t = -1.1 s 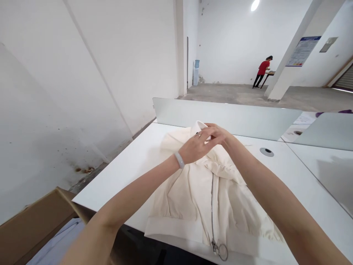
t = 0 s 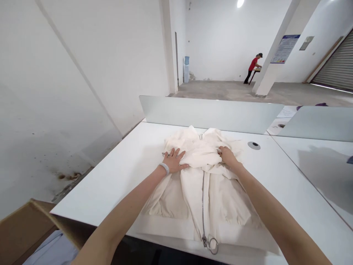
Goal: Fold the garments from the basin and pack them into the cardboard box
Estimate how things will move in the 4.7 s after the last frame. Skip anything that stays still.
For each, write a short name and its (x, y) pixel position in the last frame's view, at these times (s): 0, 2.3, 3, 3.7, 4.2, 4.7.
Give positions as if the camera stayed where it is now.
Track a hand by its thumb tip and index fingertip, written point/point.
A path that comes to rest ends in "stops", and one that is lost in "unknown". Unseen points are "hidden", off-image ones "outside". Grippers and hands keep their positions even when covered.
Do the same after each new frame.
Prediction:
cream zip-up jacket: (201, 180) (204, 159) (204, 157) (205, 154) (205, 159) (203, 159)
right hand: (221, 152)/(219, 149) (237, 144)/(237, 148) (256, 149)/(256, 152) (263, 171)/(269, 180) (256, 150)/(253, 158) (249, 148)/(249, 155)

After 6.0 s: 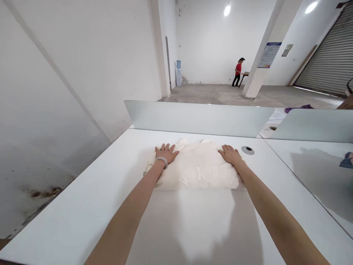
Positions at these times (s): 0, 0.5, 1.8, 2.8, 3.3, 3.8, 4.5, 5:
cream zip-up jacket: (197, 166) (197, 166) (201, 166) (220, 182) (194, 184) (182, 182) (188, 185) (185, 191)
left hand: (178, 151)/(174, 146) (194, 175)/(189, 161) (206, 165)/(202, 157) (219, 206)/(215, 188) (211, 237)/(200, 200) outside/(208, 240) (171, 220)/(180, 215) (168, 231)/(173, 219)
right hand: (220, 151)/(221, 148) (222, 168)/(222, 159) (236, 160)/(233, 163) (257, 169)/(256, 168) (184, 160)/(187, 157) unknown

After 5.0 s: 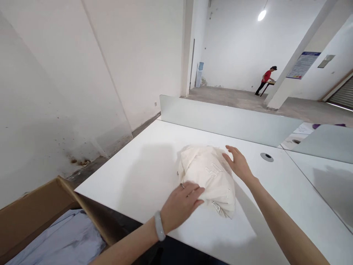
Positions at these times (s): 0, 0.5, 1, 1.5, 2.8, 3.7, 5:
cream zip-up jacket: (208, 175) (205, 175) (208, 175) (206, 174) (210, 180) (211, 181) (217, 214)
left hand: (201, 196)/(203, 189) (191, 144)/(189, 151) (191, 144)/(190, 148) (183, 144)/(181, 153) (187, 159)/(181, 170) (187, 196)/(201, 190) (204, 213)/(189, 182)
right hand: (223, 156)/(224, 151) (223, 201)/(228, 203) (234, 203)/(230, 206) (224, 207)/(226, 204) (237, 206)/(241, 213) (238, 217)/(232, 214) (238, 201)/(232, 195)

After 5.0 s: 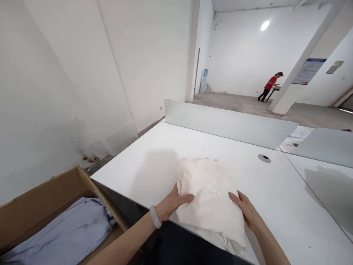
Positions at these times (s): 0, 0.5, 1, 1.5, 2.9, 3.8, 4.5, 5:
cream zip-up jacket: (210, 200) (191, 211) (36, 230) outside (45, 254) (58, 246) stops
left hand: (196, 195)/(187, 173) (165, 208)/(164, 182) outside/(6, 222) outside (30, 236)/(46, 219) (51, 239)/(49, 231) outside/(32, 247) outside/(48, 242)
right hand: (229, 190)/(226, 188) (219, 193)/(212, 190) (100, 190)/(98, 189) outside outside (61, 259)/(73, 231) outside (79, 258)/(66, 248)

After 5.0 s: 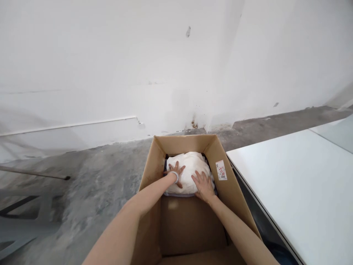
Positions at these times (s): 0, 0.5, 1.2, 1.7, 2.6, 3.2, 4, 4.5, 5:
left hand: (183, 192)/(184, 166) (185, 193)/(182, 170) (188, 195)/(181, 173) (193, 180)/(186, 166) unknown
right hand: (197, 195)/(192, 180) (207, 187)/(196, 180) (209, 187)/(199, 183) (214, 192)/(213, 192) unknown

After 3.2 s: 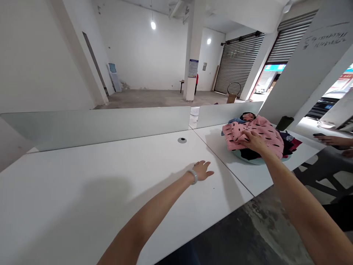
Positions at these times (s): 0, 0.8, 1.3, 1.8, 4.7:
pink sweater with black dashes: (254, 137) (229, 157) (202, 185) (204, 182) (143, 213)
left hand: (213, 173)/(210, 164) (219, 162)/(218, 154) (190, 173)/(184, 175) unknown
right hand: (241, 140)/(244, 134) (232, 147)/(231, 144) (205, 154)/(202, 153) (207, 159)/(200, 157) (193, 175)/(193, 176)

